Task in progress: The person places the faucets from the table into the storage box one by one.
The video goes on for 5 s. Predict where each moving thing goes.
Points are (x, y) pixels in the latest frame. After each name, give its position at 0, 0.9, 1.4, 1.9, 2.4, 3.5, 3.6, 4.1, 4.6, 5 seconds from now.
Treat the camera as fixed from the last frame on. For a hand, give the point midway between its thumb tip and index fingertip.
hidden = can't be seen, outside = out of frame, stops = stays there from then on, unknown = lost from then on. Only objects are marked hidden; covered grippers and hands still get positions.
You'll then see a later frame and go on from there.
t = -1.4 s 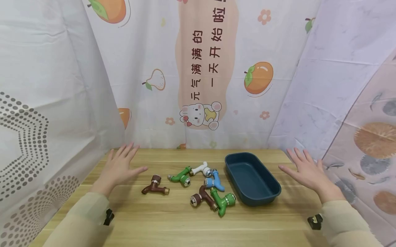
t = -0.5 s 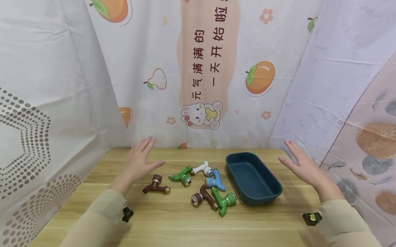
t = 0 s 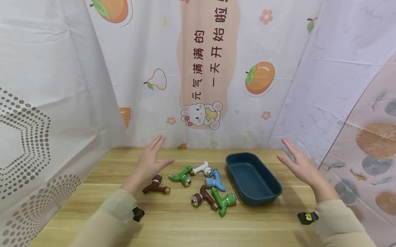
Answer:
left hand: (167, 149) (183, 150) (193, 152) (200, 156) (209, 160) (224, 166) (226, 166) (230, 168) (230, 167) (228, 165)
right hand: (281, 147) (278, 152) (275, 155) (275, 159) (273, 166) (272, 176) stops

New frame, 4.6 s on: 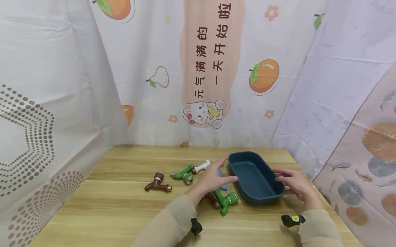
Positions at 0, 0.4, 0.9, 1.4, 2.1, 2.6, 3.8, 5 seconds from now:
left hand: (232, 167) (230, 164) (218, 161) (205, 159) (182, 157) (169, 159) (159, 170) (159, 177)

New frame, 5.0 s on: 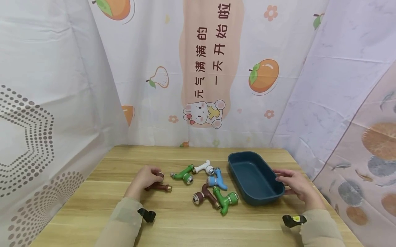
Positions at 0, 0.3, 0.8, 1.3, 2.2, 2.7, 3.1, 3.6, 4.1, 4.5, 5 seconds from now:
brown faucet: (158, 184) (158, 184) (158, 184) (157, 184) (157, 182) (158, 180) (159, 179) (164, 178) (171, 175) (177, 172) (186, 170)
left hand: (159, 177) (159, 178) (158, 178) (158, 177) (157, 173) (158, 171) (160, 169) (166, 167) (173, 165) (180, 162) (189, 160)

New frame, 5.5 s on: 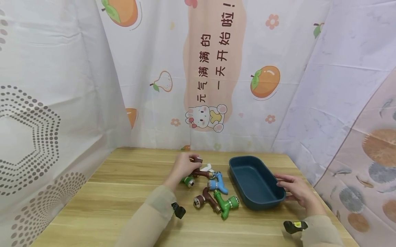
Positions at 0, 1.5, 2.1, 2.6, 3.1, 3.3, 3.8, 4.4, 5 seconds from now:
brown faucet: (197, 171) (231, 172) (242, 175) (247, 177) (251, 182) (252, 183) (249, 183) (248, 181) (246, 178)
left hand: (199, 161) (234, 163) (247, 165) (253, 168) (257, 173) (258, 175) (257, 173) (254, 172) (245, 169)

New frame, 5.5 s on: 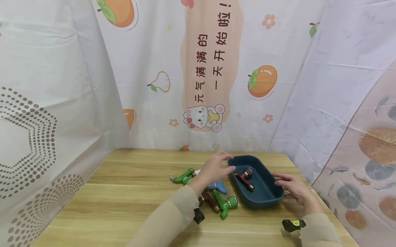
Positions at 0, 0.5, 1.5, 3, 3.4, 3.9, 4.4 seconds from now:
left hand: (235, 164) (223, 162) (201, 160) (184, 167) (181, 170) (180, 173) (180, 177)

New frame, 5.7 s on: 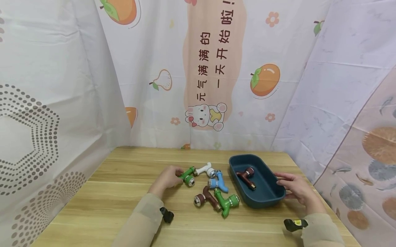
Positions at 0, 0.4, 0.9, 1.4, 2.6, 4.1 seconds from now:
green faucet: (186, 176) (186, 176) (186, 176) (185, 173) (183, 161) (184, 156)
left hand: (181, 179) (182, 179) (181, 179) (181, 176) (178, 164) (180, 160)

